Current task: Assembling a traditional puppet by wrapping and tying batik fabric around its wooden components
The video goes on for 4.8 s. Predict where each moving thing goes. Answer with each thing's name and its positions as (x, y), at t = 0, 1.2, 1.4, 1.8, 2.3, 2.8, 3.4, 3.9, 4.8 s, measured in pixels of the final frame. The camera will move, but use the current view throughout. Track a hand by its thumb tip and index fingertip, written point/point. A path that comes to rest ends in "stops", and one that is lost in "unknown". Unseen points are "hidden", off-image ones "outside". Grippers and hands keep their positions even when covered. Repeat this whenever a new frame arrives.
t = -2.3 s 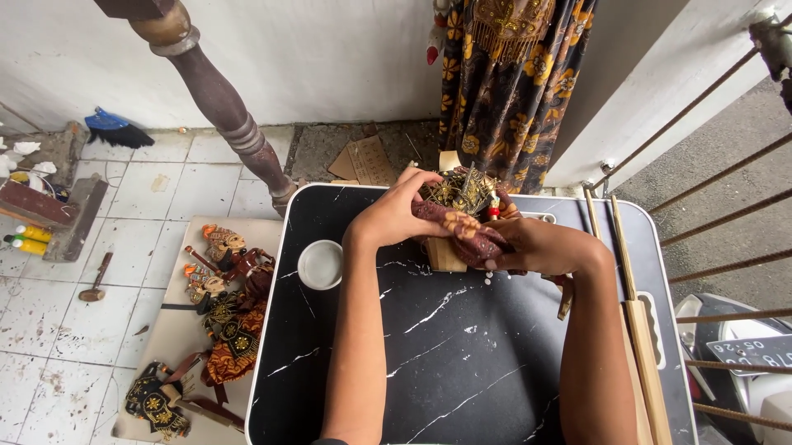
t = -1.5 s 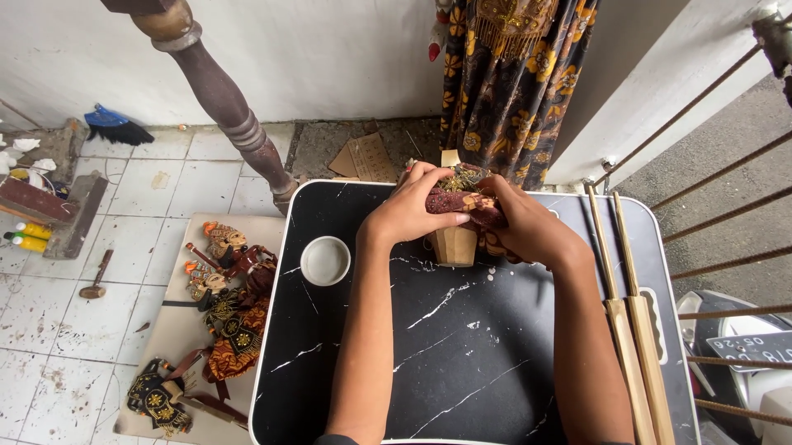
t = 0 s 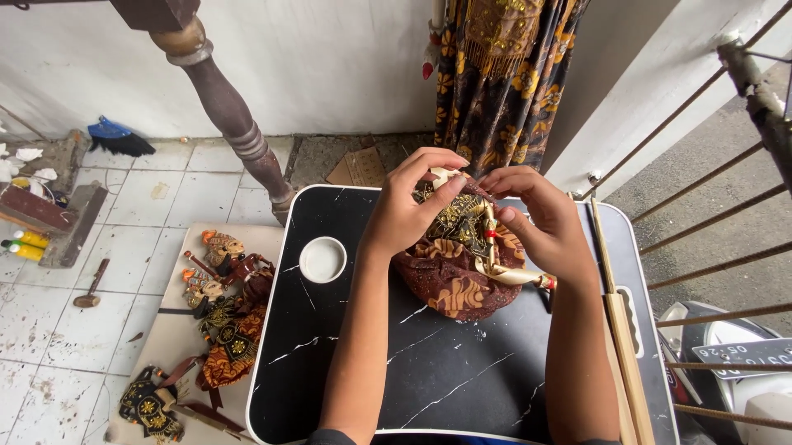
left hand: (465, 181)/(467, 166) (582, 153)/(583, 158) (735, 154)/(717, 171) unknown
right hand: (495, 209)/(490, 189) (651, 180)/(656, 157) outside unknown

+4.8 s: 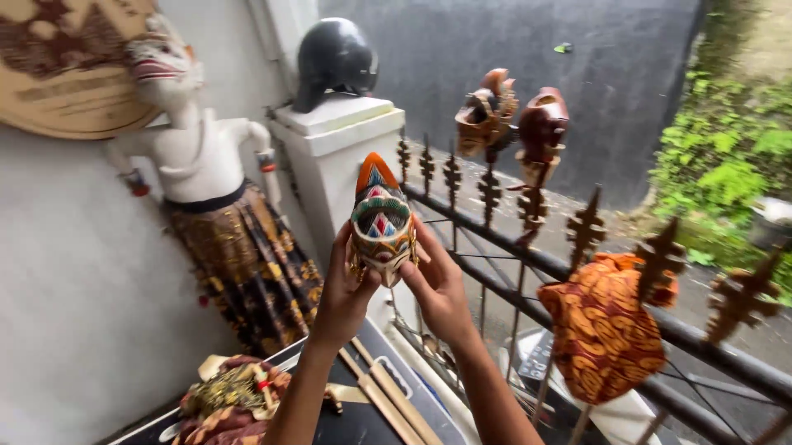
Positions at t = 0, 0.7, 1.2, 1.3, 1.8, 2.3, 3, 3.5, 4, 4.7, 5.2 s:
white-faced puppet head with orange-tipped crown: (381, 225) (190, 304) (62, 388) (39, 407) outside outside outside outside outside outside outside
left hand: (379, 269)/(352, 215) (190, 350)/(152, 297) (49, 426)/(23, 386) outside outside outside outside outside outside outside (256, 316)/(256, 316)
right hand: (401, 266)/(413, 216) (212, 336)/(215, 289) (87, 410)/(85, 367) (65, 428)/(63, 386) outside outside outside outside outside (79, 418)/(72, 393) (279, 295)/(277, 281)

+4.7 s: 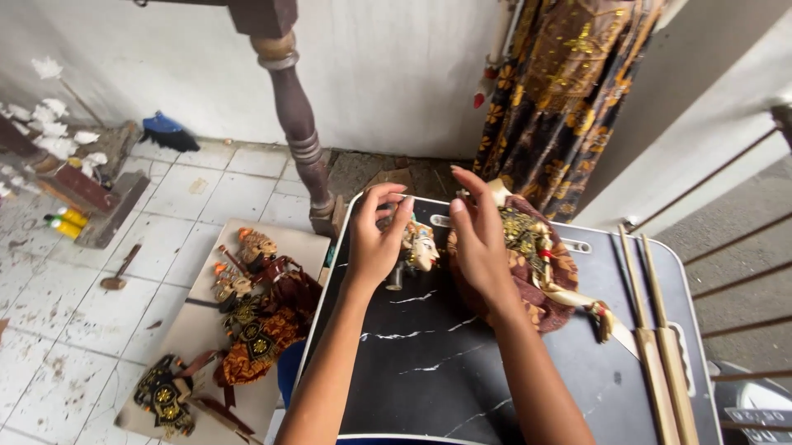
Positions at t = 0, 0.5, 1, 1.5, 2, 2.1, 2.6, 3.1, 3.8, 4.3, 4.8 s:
puppet body with maroon batik skirt: (520, 257) (520, 257) (520, 257) (520, 257) (520, 257) (520, 257) (516, 261) (512, 257) (515, 264) (519, 243) (538, 215)
tapered wooden rod: (646, 341) (646, 341) (646, 341) (647, 349) (668, 340) (666, 337) (570, 326) (569, 341) (564, 345) (575, 347) (572, 355)
left hand: (411, 202)/(403, 192) (678, 222)/(661, 214) (674, 239)/(664, 239) (655, 231)/(651, 237) (699, 210)/(684, 206) (698, 202)/(681, 199) (526, 301)/(539, 253) (530, 234)/(525, 234) (511, 319)/(540, 258) (519, 239)/(517, 236) (527, 192)/(518, 203)
right hand: (457, 204)/(456, 170) (751, 223)/(752, 196) (689, 246)/(692, 226) (639, 262)/(645, 243) (664, 250)/(659, 233) (668, 247)/(658, 228) (574, 228)/(577, 211) (572, 247)/(573, 220) (565, 249)/(568, 224) (581, 251)/(587, 224) (578, 266)/(579, 231)

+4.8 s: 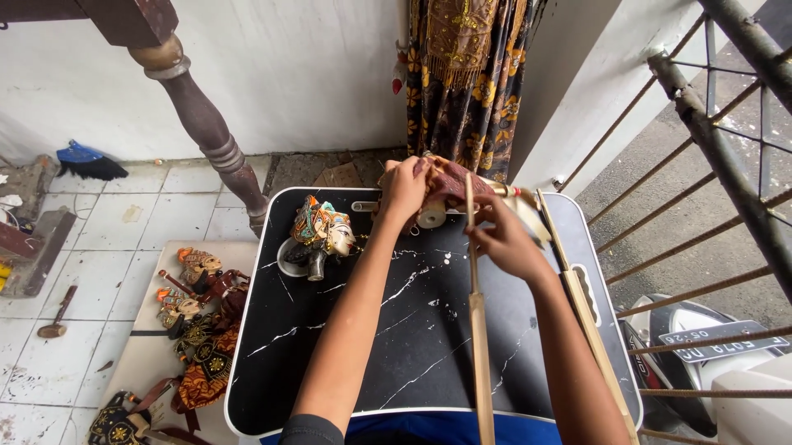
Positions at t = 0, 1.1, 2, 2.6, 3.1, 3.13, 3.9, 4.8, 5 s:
puppet body with maroon batik skirt: (445, 188) (441, 196) (439, 203) (432, 238) stops
white-faced puppet head with orange-tipped crown: (322, 231) (322, 231) (322, 231) (322, 231) (322, 231) (322, 231) (322, 231) (317, 222) (308, 198)
tapered wooden rod: (478, 311) (459, 308) (441, 283) (423, 318) stops
left hand: (428, 167)/(423, 179) (427, 185)/(421, 192) (427, 196)/(423, 202) (424, 272)/(427, 244) (416, 204)/(404, 198) (417, 210)/(406, 195) (325, 192)/(321, 176) (327, 223)/(320, 198) (316, 202)/(306, 168)
right hand: (472, 229)/(470, 197) (442, 238)/(441, 227) (432, 246)/(441, 240) (462, 210)/(463, 184) (423, 214)/(439, 175) (422, 214)/(437, 175) (351, 199)/(351, 162) (343, 228)/(325, 216) (332, 233)/(318, 189)

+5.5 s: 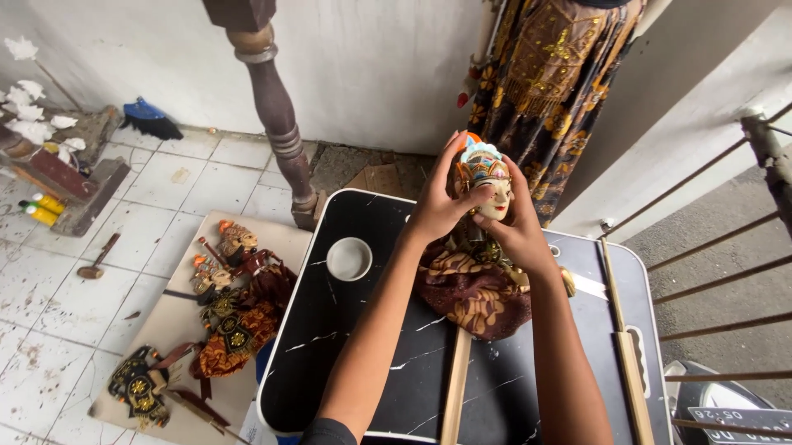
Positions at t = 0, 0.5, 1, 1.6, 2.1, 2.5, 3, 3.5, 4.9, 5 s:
white-faced puppet head with orange-tipped crown: (484, 180) (515, 143) (515, 135) (519, 138) (518, 141) (505, 148) (504, 151) (503, 155) stops
left hand: (496, 194)/(465, 135) (500, 160)/(492, 134) (495, 161)/(490, 134) (497, 168)/(496, 140) (492, 168)/(499, 145) (487, 164)/(483, 149) (489, 161)/(483, 148) (491, 160)/(482, 152) (488, 152)/(481, 158) (488, 155)/(482, 159)
right hand: (478, 215)/(509, 152) (490, 178)/(530, 131) (494, 170)/(532, 125) (501, 171)/(539, 129) (496, 168)/(537, 136) (488, 172)/(520, 136) (492, 170)/(516, 146) (500, 165)/(512, 158) (494, 163)/(502, 148) (499, 163)/(507, 153)

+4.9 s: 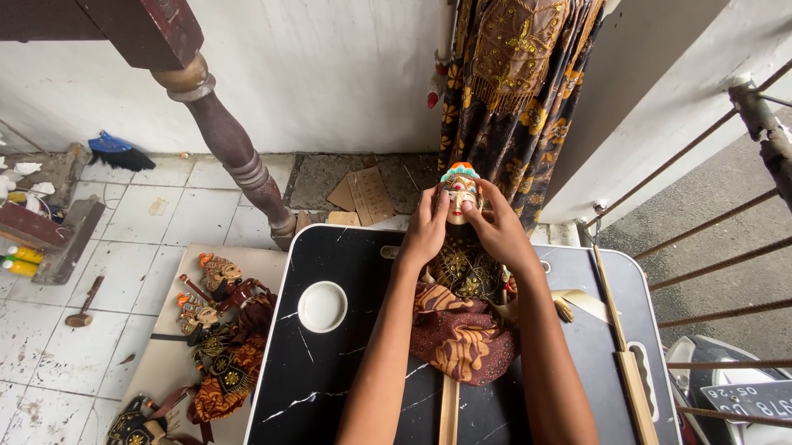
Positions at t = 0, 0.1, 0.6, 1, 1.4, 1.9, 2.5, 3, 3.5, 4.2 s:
left hand: (450, 190)/(446, 189) (450, 193)/(447, 191) (452, 195)/(448, 190) (446, 190)/(445, 188) (450, 194)/(449, 187) (451, 196)/(447, 190) (453, 195)/(445, 192) (455, 199)/(444, 195) (460, 201)/(443, 197) (470, 215)/(441, 207)
right hand: (458, 201)/(467, 178) (463, 200)/(474, 181) (483, 185)/(483, 183) (463, 192)/(467, 175) (489, 188)/(483, 185) (485, 189)/(482, 188) (478, 191)/(481, 184) (480, 190)/(481, 184) (483, 192)/(485, 186) (490, 198)/(489, 185)

